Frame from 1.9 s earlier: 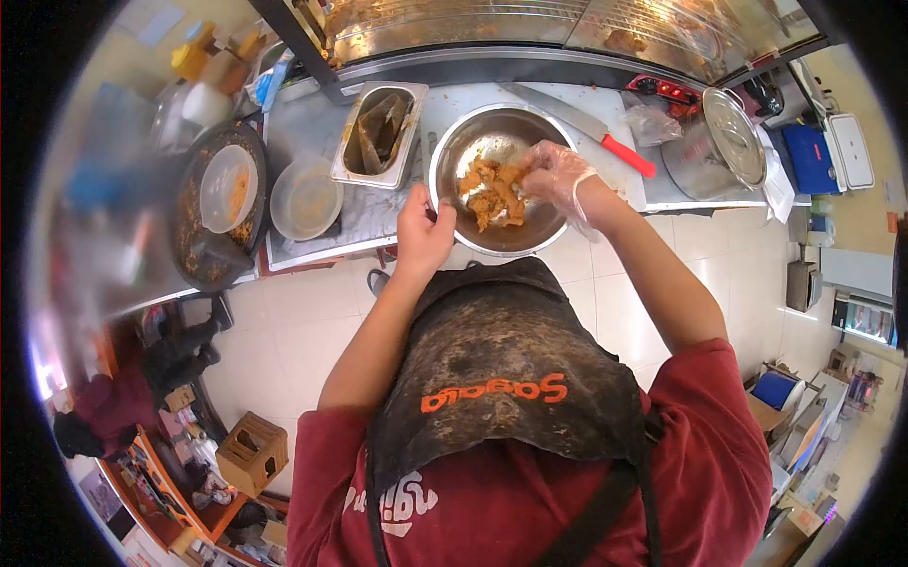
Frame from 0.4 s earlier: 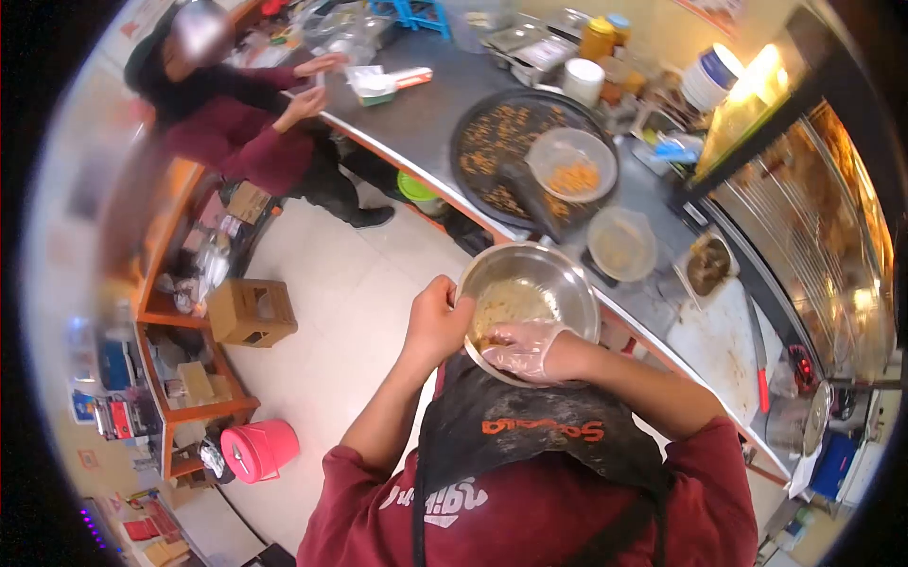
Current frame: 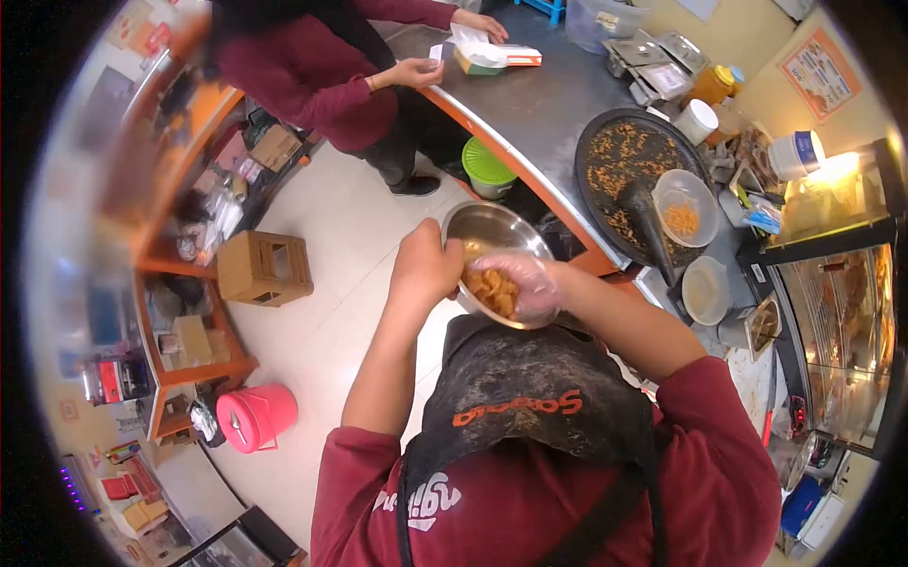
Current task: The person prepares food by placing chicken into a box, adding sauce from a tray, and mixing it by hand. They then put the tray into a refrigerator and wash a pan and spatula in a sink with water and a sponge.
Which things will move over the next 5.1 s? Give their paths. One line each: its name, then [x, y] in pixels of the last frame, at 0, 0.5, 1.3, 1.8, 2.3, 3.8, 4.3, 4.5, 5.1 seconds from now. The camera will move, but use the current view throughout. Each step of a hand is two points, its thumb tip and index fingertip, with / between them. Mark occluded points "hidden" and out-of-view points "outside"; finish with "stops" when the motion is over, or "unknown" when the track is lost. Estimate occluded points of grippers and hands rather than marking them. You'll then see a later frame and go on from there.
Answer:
round steel mixing bowl: [498, 264] [494, 143] [480, 136] [477, 129] [540, 191] [751, 403] stops
sauced chicken pieces: [492, 289] [530, 84] [474, 54] [447, 58] stops
left hand: [452, 241]/[441, 254] [445, 150]/[437, 157] [436, 139]/[432, 144] [430, 139]/[427, 147] [481, 184]/[470, 195] [765, 464]/[783, 448] [765, 452]/[774, 444] [758, 450]/[766, 444] [611, 373]/[598, 369]
right hand: [475, 259]/[458, 282] [531, 65]/[505, 77] [474, 38]/[475, 43] [475, 117]/[472, 110] [546, 193]/[549, 180] [779, 430]/[774, 417] [779, 416]/[770, 402] [779, 412]/[769, 397] [774, 427]/[768, 414]

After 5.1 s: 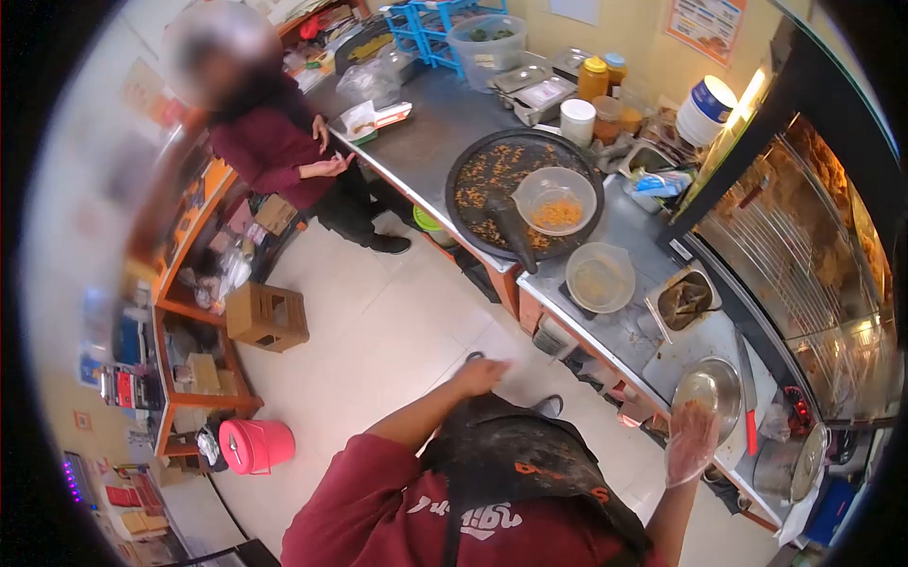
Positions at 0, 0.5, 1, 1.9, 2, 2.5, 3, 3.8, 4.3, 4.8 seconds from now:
sliding glass door: [773, 248] [773, 248] [773, 248] [773, 248] [773, 248] [773, 248] [773, 248] [773, 248] [773, 248] [801, 237]
left hand: [502, 373]/[497, 373] [369, 428]/[382, 441] [346, 419]/[347, 422] [361, 388]/[366, 400] [380, 397]/[381, 408] [447, 398]/[440, 408] [518, 357]/[514, 361] [536, 337]/[530, 333] [426, 444]/[421, 451] [453, 449]/[448, 453]
right hand: [719, 419]/[706, 404] [562, 417]/[550, 422] [520, 366]/[516, 374] [559, 458]/[557, 453] [578, 452]/[578, 445] [619, 465]/[618, 463] [615, 475]/[611, 478] [664, 490]/[652, 491] [826, 277]/[833, 262] [757, 216]/[766, 230]

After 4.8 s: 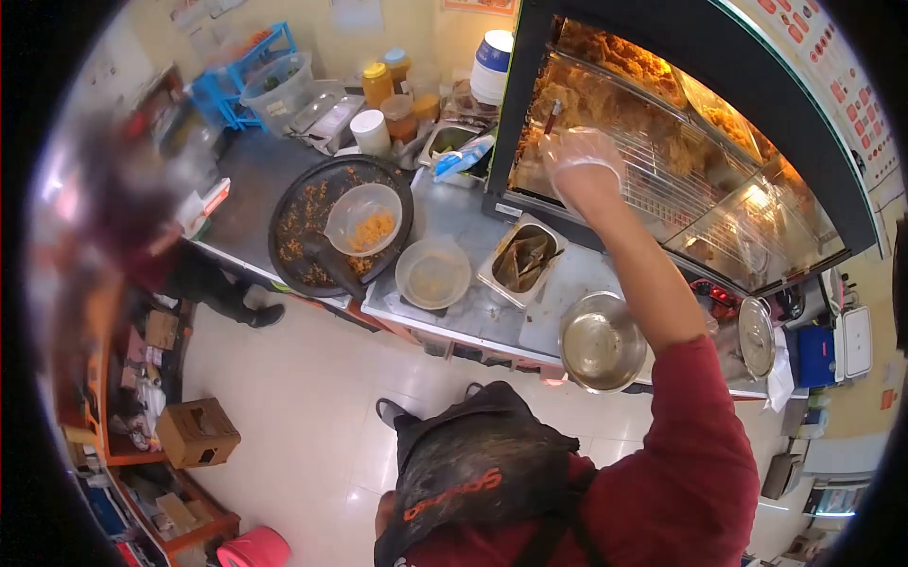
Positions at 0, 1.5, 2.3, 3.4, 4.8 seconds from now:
sliding glass door: [624, 142] hidden hidden hidden [734, 219]
left hand: [396, 484]/[396, 488] [387, 489]/[399, 497] [375, 469]/[386, 478] [383, 485]/[392, 493] [391, 489]/[390, 494]
right hand: [550, 145]/[570, 154] [627, 49]/[637, 41] [623, 52]/[630, 39] [643, 65]/[647, 47] [649, 69]/[648, 50]

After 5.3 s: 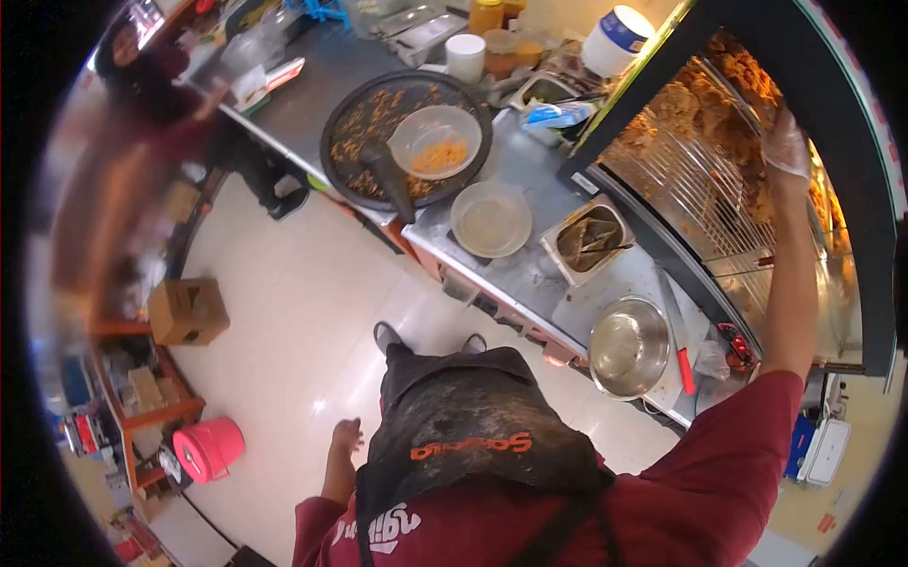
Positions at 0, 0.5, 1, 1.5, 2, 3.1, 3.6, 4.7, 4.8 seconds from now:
handful of fried chicken pieces: hidden hidden [776, 136] [538, 145] [489, 221] stops
left hand: [359, 421]/[356, 425] [357, 428]/[351, 429] [359, 417]/[357, 418] [357, 413]/[360, 417] [374, 436]/[370, 430] [375, 419]/[374, 418] [364, 426]/[363, 422] [366, 418]/[364, 420] [369, 418]/[366, 420]
right hand: [775, 129]/[776, 103] [779, 127]/[777, 92] [771, 134]/[777, 116] [552, 159]/[541, 139] [504, 217]/[489, 193] [764, 97]/[778, 93] [762, 106]/[777, 97] [760, 113]/[781, 115] [766, 117]/[781, 125]

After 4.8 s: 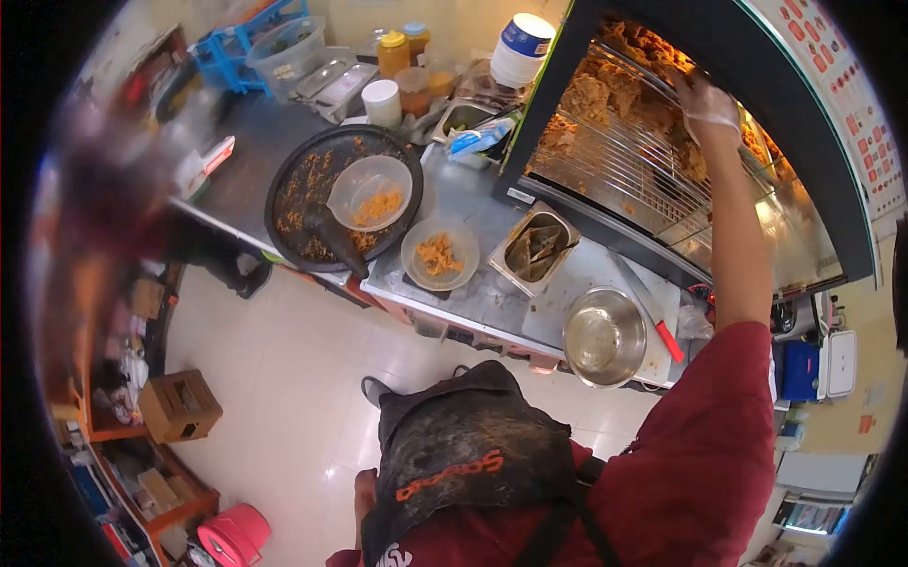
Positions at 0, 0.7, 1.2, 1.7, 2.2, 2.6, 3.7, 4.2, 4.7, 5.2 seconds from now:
clear plastic bowl: [440, 255] [440, 255] [440, 255] [440, 255] [440, 255] [441, 251] [629, 335] [434, 286] [446, 252] [446, 252]
handful of fried chicken pieces: [438, 255] [438, 255] [438, 255] [438, 255] [438, 255] [440, 250] [596, 352] stops
small handful of fried chicken pieces: [684, 78] [626, 160] [442, 249] [442, 249] [442, 249] [446, 245] [600, 346] [602, 333] stops
left hand: [378, 470]/[377, 474] [378, 479]/[382, 482] [366, 474]/[371, 475] [381, 477]/[384, 483] [400, 319]/[405, 327] [425, 272]/[424, 282] [357, 427]/[340, 426] [351, 409]/[346, 415] [383, 360]/[382, 361] [526, 276]/[522, 277]
right hand: [674, 80]/[692, 83] [581, 176]/[584, 171] [407, 244]/[416, 227] [527, 326]/[539, 347] [446, 334]/[457, 335] [456, 351]/[465, 351] [650, 354]/[665, 335] [464, 310]/[456, 319] [553, 256]/[566, 243] [582, 249]/[580, 246]

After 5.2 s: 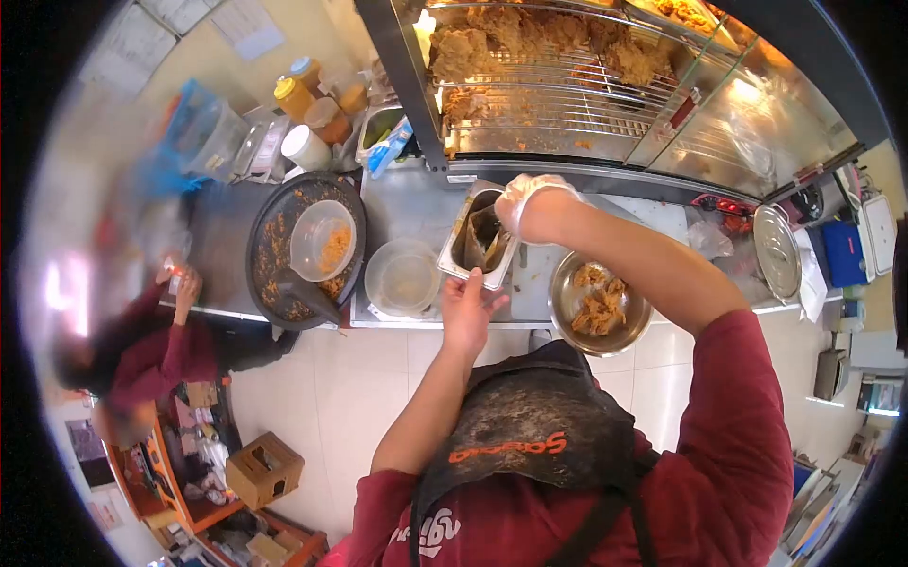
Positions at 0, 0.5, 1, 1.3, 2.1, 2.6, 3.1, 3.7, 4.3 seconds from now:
rectangular steel sauce tray: [482, 234] [499, 252] [510, 244] [514, 255] [522, 274] [506, 275] [518, 257] [501, 239] [500, 260]
black-handled sauce spoon: [497, 234] [522, 244] [562, 252] [534, 266] [534, 286] [570, 299] [575, 286] [627, 336] [640, 331]
left hand: [476, 271]/[476, 271] [492, 290]/[483, 262] [480, 277]/[481, 240] [482, 281]/[489, 252] [485, 296]/[493, 262] [462, 296]/[471, 262] [477, 281]/[486, 257] [473, 267]/[476, 246] [468, 286]/[471, 269]
right hand: [523, 223]/[523, 217] [559, 235]/[552, 233] [614, 267]/[612, 268] [571, 288]/[565, 287] [573, 314]/[574, 309] [597, 323]/[601, 330] [603, 313]/[608, 316] [659, 372]/[651, 373] [657, 361]/[655, 353]

